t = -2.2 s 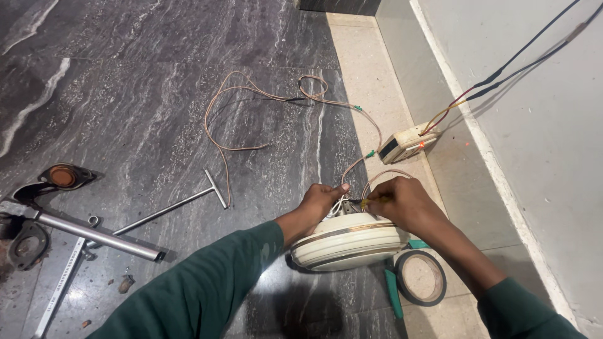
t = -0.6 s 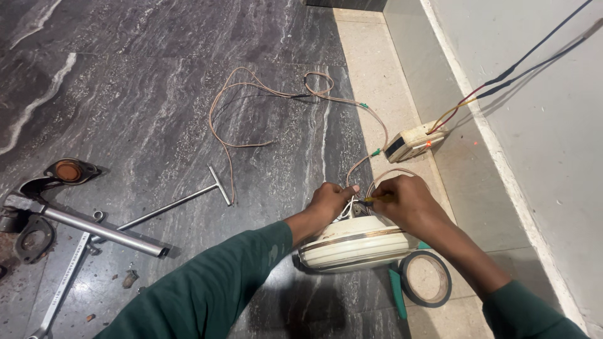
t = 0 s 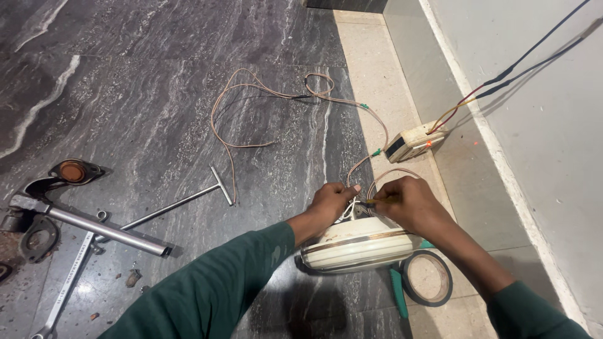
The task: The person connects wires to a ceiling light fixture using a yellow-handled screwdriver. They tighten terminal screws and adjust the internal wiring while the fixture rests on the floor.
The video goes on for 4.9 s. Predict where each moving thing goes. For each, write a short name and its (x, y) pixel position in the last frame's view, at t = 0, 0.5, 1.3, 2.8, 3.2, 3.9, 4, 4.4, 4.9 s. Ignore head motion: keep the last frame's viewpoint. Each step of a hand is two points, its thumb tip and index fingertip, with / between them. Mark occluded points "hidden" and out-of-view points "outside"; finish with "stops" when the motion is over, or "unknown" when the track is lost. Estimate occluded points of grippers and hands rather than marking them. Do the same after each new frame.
yellow-handled screwdriver: (372, 202) (371, 200) (372, 191) (410, 159) (367, 198) (376, 186) (375, 185) (380, 186) (401, 194)
left hand: (358, 186)/(348, 205) (359, 187)/(345, 208) (356, 187)/(351, 206) (358, 187)/(349, 207) (351, 180)/(341, 200) (341, 182)/(344, 205) (341, 182)/(342, 205) (343, 182)/(342, 206) (346, 188)/(341, 205)
right hand: (379, 207)/(380, 201) (377, 207)/(378, 200) (374, 200)/(371, 190) (409, 158)/(410, 148) (377, 195)/(373, 188) (384, 187)/(386, 199) (384, 186)/(386, 201) (385, 188)/(394, 203) (413, 203)/(400, 215)

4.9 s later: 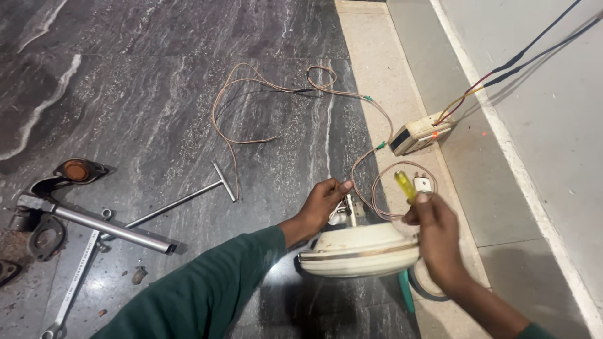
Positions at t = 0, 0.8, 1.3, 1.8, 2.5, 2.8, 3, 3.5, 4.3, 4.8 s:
round cream fixture housing: (359, 249) (340, 250) (348, 259) (345, 260) (342, 259) (338, 256) (332, 280) (315, 313) (334, 274) (354, 284)
yellow-handled screwdriver: (407, 186) (390, 182) (410, 192) (407, 194) (412, 192) (415, 200) (398, 220) (385, 256) (375, 218) (415, 226)
left hand: (350, 182)/(346, 199) (328, 194)/(347, 205) (341, 196)/(356, 208) (339, 195)/(359, 208) (336, 195)/(347, 212) (319, 193)/(329, 211) (313, 207)/(325, 224) (305, 236)/(321, 253) (335, 215)/(327, 230) (362, 220)/(354, 226)
right hand: (419, 196)/(406, 208) (404, 190)/(394, 206) (421, 205)/(409, 213) (420, 208)/(407, 215) (420, 207)/(407, 216) (416, 208)/(403, 217) (408, 235)/(384, 246) (395, 270)/(376, 275) (386, 225)/(380, 230) (426, 237)/(418, 237)

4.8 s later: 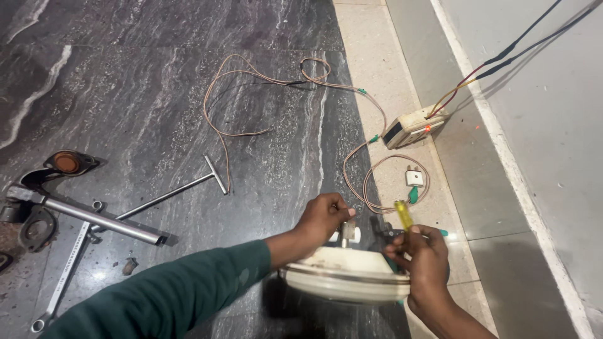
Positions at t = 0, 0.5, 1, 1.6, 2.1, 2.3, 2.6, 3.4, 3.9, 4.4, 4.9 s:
round cream fixture housing: (345, 274) (344, 256) (355, 253) (350, 249) (358, 252) (365, 257) (372, 258) (375, 255) (377, 257) (374, 260) (367, 261)
yellow-handled screwdriver: (405, 218) (391, 206) (403, 202) (377, 191) (378, 192) (394, 198) (408, 198) (411, 192) (417, 199) (411, 199) (401, 199)
left hand: (354, 211)/(346, 217) (347, 200)/(340, 204) (340, 203)/(338, 203) (332, 207)/(331, 208) (343, 209)/(342, 206) (348, 215)/(347, 210) (353, 217)/(353, 213) (352, 219)/(349, 219) (353, 217)/(354, 218) (351, 217)/(351, 217) (347, 219)/(348, 218)
right hand: (415, 228)/(408, 228) (410, 214)/(398, 214) (420, 211)/(409, 210) (394, 185)/(386, 196) (397, 187)/(389, 199) (411, 196)/(402, 205) (426, 196)/(416, 207) (429, 193)/(420, 202) (434, 199)/(425, 210) (429, 200)/(420, 209) (421, 199)/(412, 210)

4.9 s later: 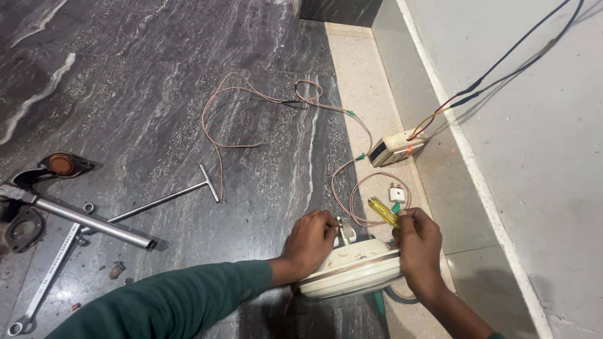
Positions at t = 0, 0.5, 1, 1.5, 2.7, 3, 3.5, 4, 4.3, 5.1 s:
round cream fixture housing: (351, 269) (349, 268) (350, 268) (349, 261) (346, 258) (342, 255) (337, 248) (332, 270) (335, 270) (326, 291)
yellow-handled screwdriver: (383, 213) (382, 214) (380, 213) (377, 201) (336, 212) stops
left hand: (333, 230)/(334, 228) (333, 230)/(335, 227) (332, 224)/(330, 222) (336, 217)/(335, 215) (340, 219)/(340, 218) (335, 215)/(335, 215) (332, 214)/(331, 212) (320, 234)/(317, 233) (321, 234)/(319, 232) (331, 232)/(331, 232)
right hand: (402, 212)/(393, 222) (399, 211)/(391, 224) (397, 210)/(390, 222) (386, 205)/(377, 207) (369, 203)/(360, 208) (357, 268)/(360, 226) (354, 229)/(361, 225) (341, 213)/(350, 235) (342, 213)/(347, 225) (323, 302)/(346, 259)

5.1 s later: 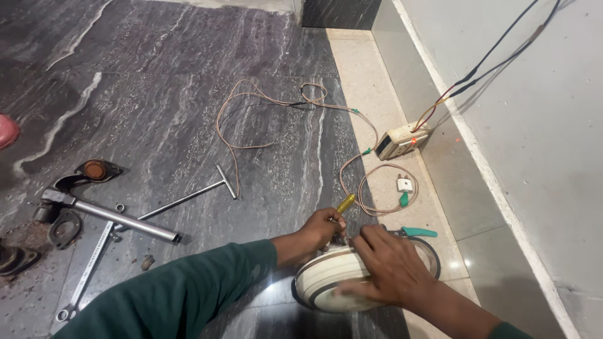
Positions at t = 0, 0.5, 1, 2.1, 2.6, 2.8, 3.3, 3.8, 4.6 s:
round cream fixture housing: (341, 280) (344, 295) (341, 284) (355, 259) stops
left hand: (344, 226)/(344, 226) (361, 236)/(361, 241) (363, 224)/(360, 226) (367, 245)/(366, 239) (369, 241)/(362, 241) (366, 240)/(362, 240) (367, 238)/(363, 236) (366, 237)/(364, 237) (376, 255)/(378, 248)
right hand: (339, 286)/(359, 245) (352, 332)/(377, 301) (339, 314)/(351, 285) (358, 293)/(365, 281) (373, 253)/(377, 237) (376, 249)/(376, 240) (382, 242)/(377, 246) (380, 253)/(377, 240) (387, 254)/(382, 255)

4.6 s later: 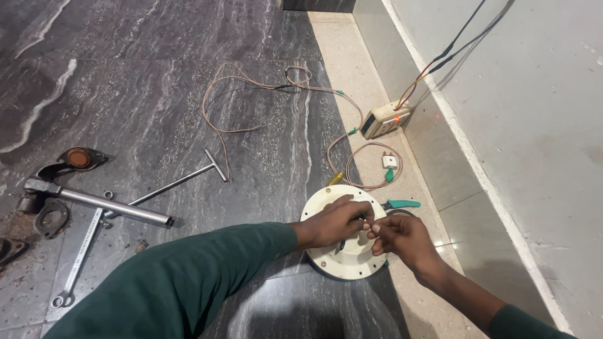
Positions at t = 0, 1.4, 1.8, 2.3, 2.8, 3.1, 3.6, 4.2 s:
left hand: (366, 227)/(367, 222) (357, 220)/(360, 218) stops
right hand: (376, 227)/(371, 229) (371, 223)/(369, 224) (363, 221)/(363, 220) (367, 224)/(358, 213) (368, 229)/(362, 215) (368, 226)/(364, 216) (366, 222)/(362, 218) (366, 226)/(368, 226)

